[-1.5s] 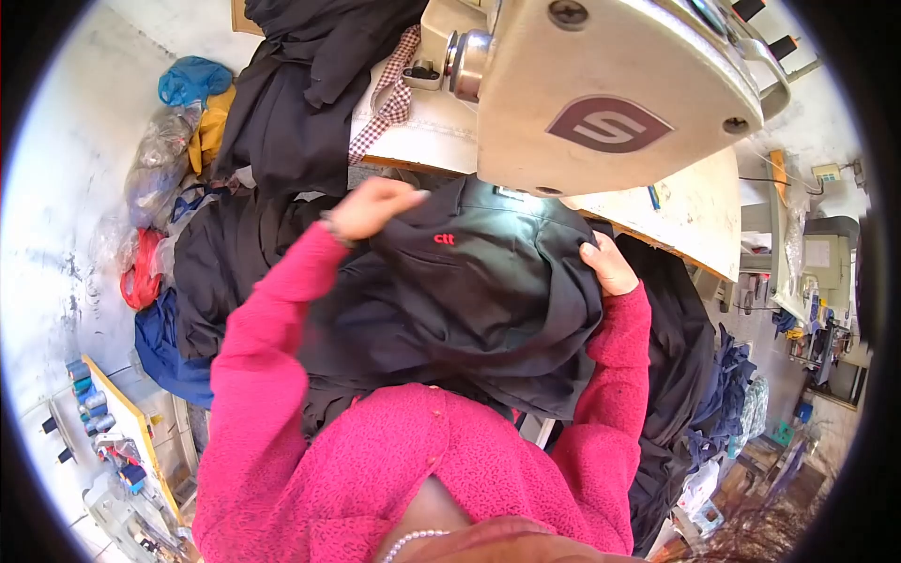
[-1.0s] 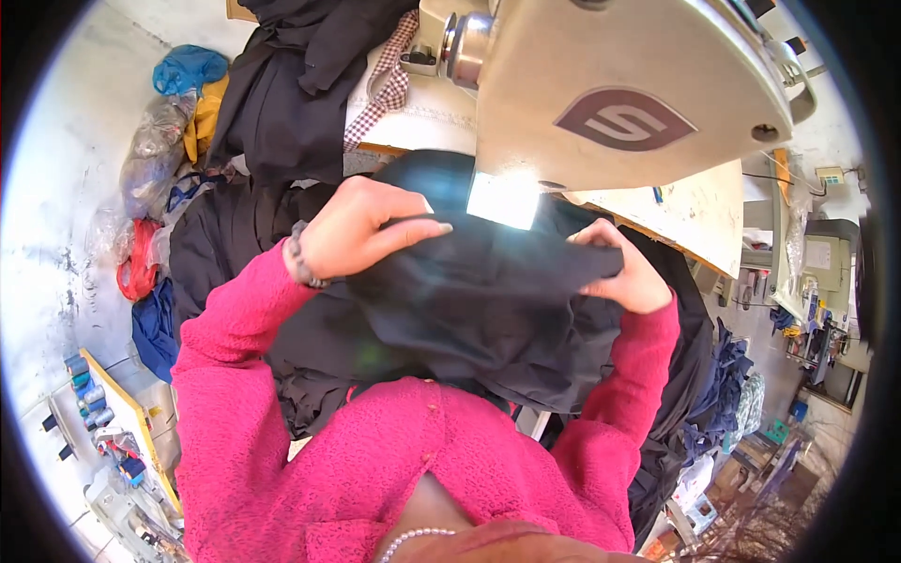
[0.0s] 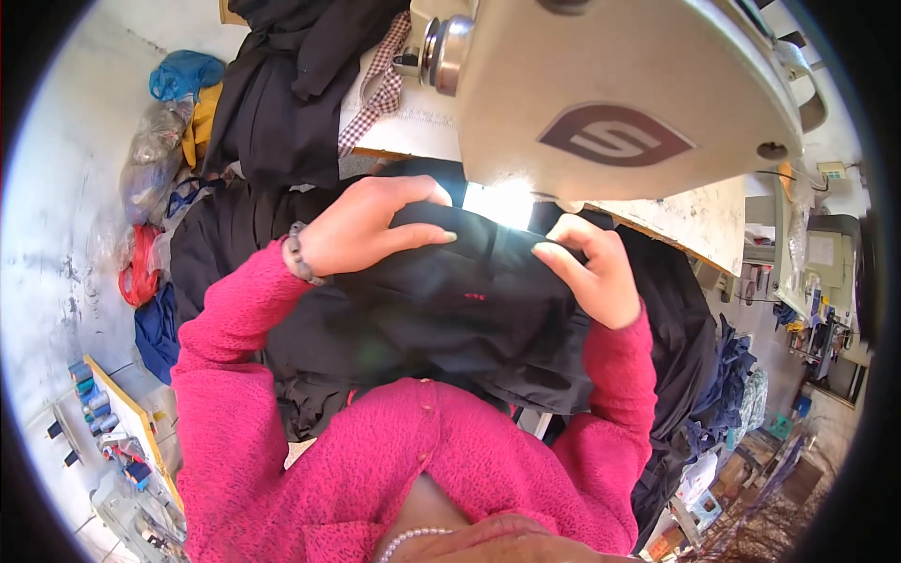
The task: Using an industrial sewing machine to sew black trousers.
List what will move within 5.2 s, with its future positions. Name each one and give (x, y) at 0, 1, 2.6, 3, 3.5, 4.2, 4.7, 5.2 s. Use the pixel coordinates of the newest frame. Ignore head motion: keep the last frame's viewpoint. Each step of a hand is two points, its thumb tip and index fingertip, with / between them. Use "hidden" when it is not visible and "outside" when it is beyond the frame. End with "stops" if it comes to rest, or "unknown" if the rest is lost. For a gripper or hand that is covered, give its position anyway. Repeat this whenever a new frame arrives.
black trousers with red logo: (458, 310) (450, 292) (451, 295) (452, 297) (450, 283) stops
left hand: (438, 238)/(434, 212) (455, 190)/(459, 202) (449, 193)/(453, 204) (458, 195)/(470, 188) (457, 153)/(470, 149) (461, 141)/(475, 136) (465, 147)/(475, 144) (459, 145)/(470, 142)
right hand: (541, 258)/(550, 249) (536, 211)/(535, 199) (541, 212)/(535, 204) (538, 210)/(536, 206) (550, 174)/(550, 157) stops

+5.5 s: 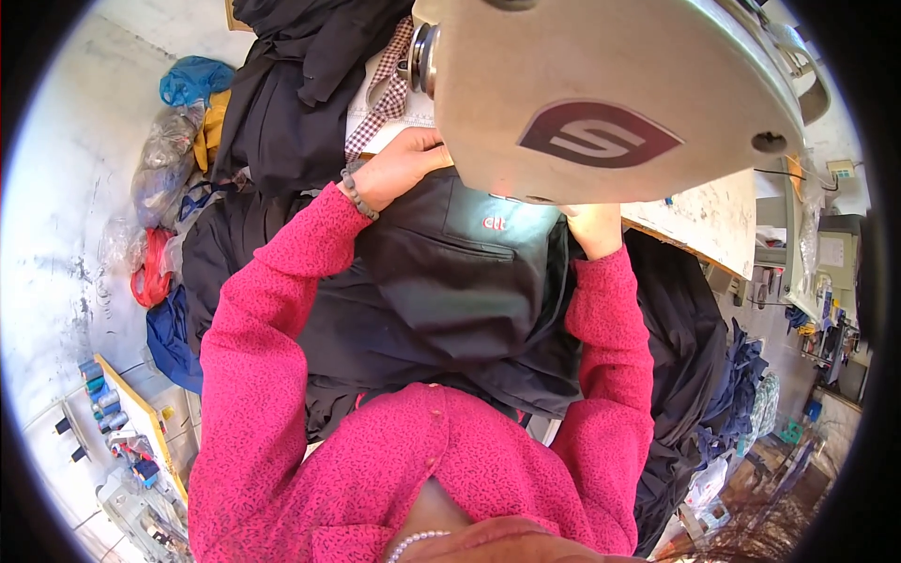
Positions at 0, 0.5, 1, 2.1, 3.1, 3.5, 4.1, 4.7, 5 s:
black trousers with red logo: (450, 291) (446, 288) (425, 279) (460, 315) (460, 296) (459, 297) (459, 294) (454, 296) (453, 299)
left hand: (453, 152)/(458, 155) (393, 176)/(398, 196) (375, 163)/(372, 171) (451, 260)/(443, 246) (458, 192)/(467, 194) (456, 194)/(462, 200) (451, 194)/(443, 212) stops
right hand: (562, 177)/(555, 164) (566, 177)/(557, 164) (572, 180)/(571, 184) (542, 260)/(559, 253) (539, 212)/(536, 201) (537, 210)/(536, 200) (533, 210)/(536, 202) (542, 215)/(535, 205) (542, 215)/(535, 207)

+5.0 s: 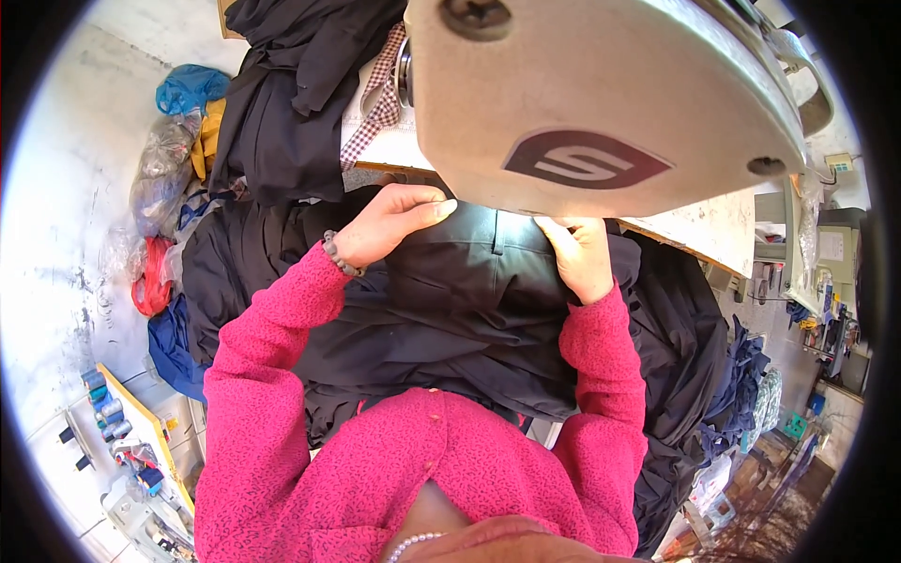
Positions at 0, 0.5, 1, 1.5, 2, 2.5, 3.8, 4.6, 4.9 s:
black trousers with red logo: (450, 307) (488, 335) (463, 351) (487, 373) (469, 354) (459, 323) (472, 322) (466, 317) (464, 316)
left hand: (446, 206)/(441, 225) (439, 321)/(435, 306) (477, 307)/(477, 300) (455, 331)/(470, 320) (460, 315)/(478, 283) (476, 244)/(457, 220) (483, 264)/(498, 231) (470, 258)/(480, 226) (471, 260)/(482, 227)
right hand: (538, 220)/(530, 213) (532, 312)/(539, 287) (532, 318)/(524, 313) (515, 327)/(509, 295) (524, 308)/(521, 295) (539, 258)/(551, 245) (534, 200)/(543, 167) (528, 208)/(534, 161) (526, 206)/(535, 156)

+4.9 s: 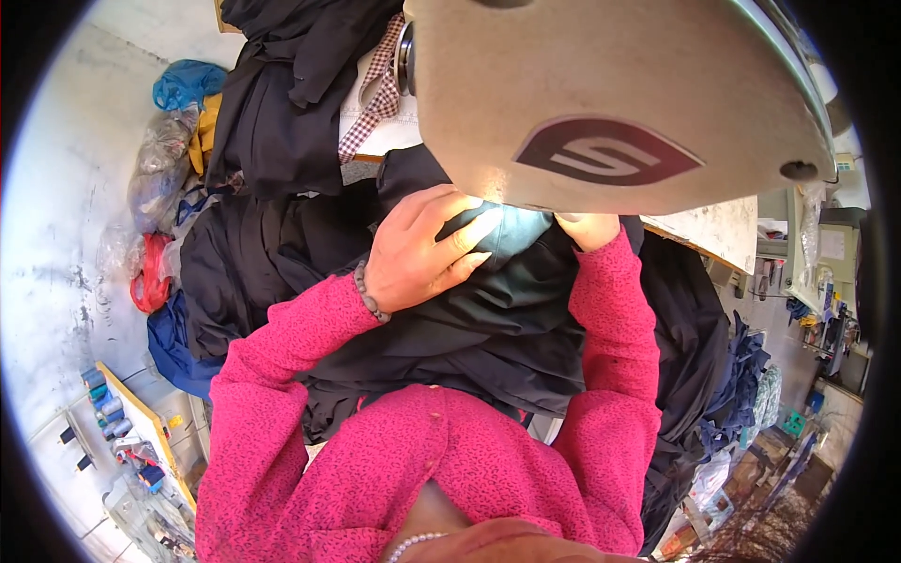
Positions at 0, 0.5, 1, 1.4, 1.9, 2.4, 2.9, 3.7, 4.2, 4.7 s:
black trousers with red logo: (465, 312) (465, 314) (463, 314) (464, 315) (459, 296) (438, 298) (453, 305) stops
left hand: (472, 255)/(483, 222) (467, 251)/(481, 221) (462, 252)/(479, 222) (461, 257)/(478, 228) (409, 158)/(409, 176) (379, 240)/(344, 235) (450, 200)/(436, 219) (462, 201)/(469, 201) (462, 197)/(466, 202) (454, 197)/(457, 208)
right hand: (529, 200)/(537, 148) (529, 184)/(537, 151) (524, 184)/(535, 155) (526, 187)/(540, 149) (529, 195)/(539, 154) (594, 192)/(591, 185) (544, 231)/(549, 223) (540, 217)/(535, 203) (538, 215)/(534, 202) (537, 214)/(527, 201)

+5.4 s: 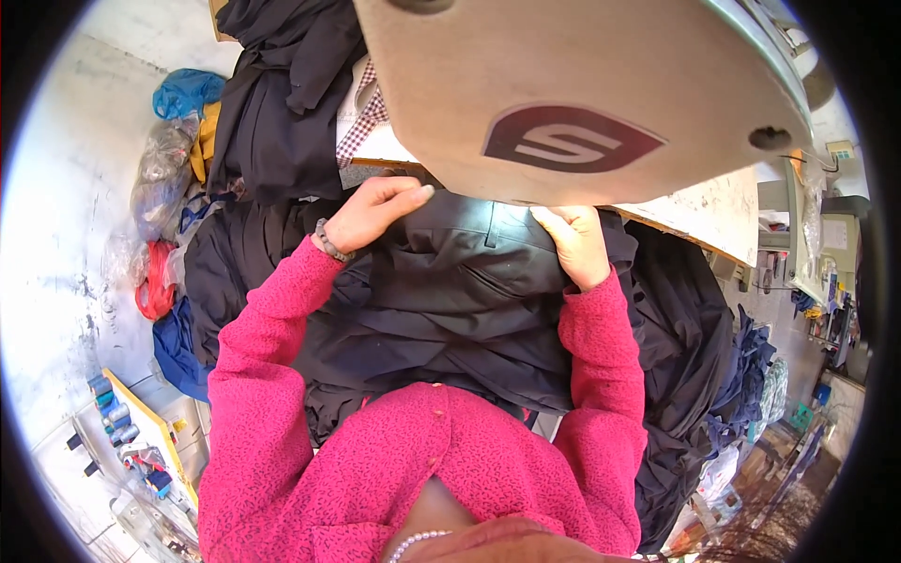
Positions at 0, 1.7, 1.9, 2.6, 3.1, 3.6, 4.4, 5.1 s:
black trousers with red logo: (453, 298) (458, 318) (445, 336) (456, 293) stops
left hand: (423, 195)/(411, 213) (434, 259)/(426, 233) (436, 316)/(448, 262) (443, 173)/(448, 162) (441, 159)/(452, 147) (442, 155)/(456, 141) (437, 156)/(452, 144) (405, 174)/(396, 190)
right hand: (536, 211)/(522, 206) (542, 303)/(556, 289) (520, 368)/(534, 349) (548, 204)/(539, 195) (556, 184)/(559, 157) (556, 179)/(558, 154) (554, 177)/(538, 173) (553, 175)/(539, 166)

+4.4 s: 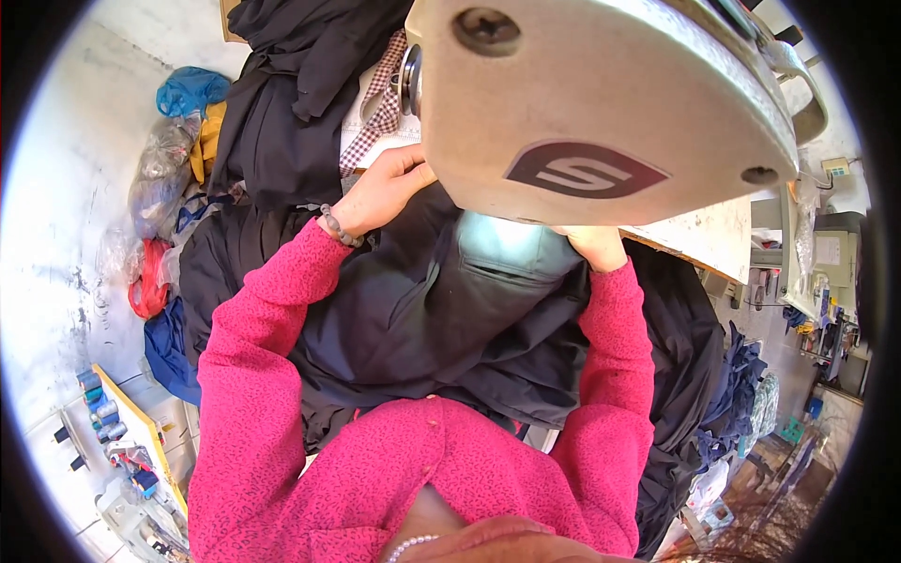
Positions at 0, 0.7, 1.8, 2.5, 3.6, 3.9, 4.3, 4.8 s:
left hand: (441, 172)/(455, 160) (407, 187)/(397, 203) (459, 209)/(457, 217) (457, 207)/(460, 213) (456, 233)/(469, 218) (463, 244)/(469, 225) (452, 208)/(468, 184) (460, 194)/(477, 172)
right hand: (553, 196)/(538, 191) (552, 194)/(539, 184) (536, 235)/(527, 223) (536, 231)/(528, 217) (543, 236)/(533, 219) (542, 238)/(536, 226) (547, 210)/(536, 203) (552, 194)/(547, 181)

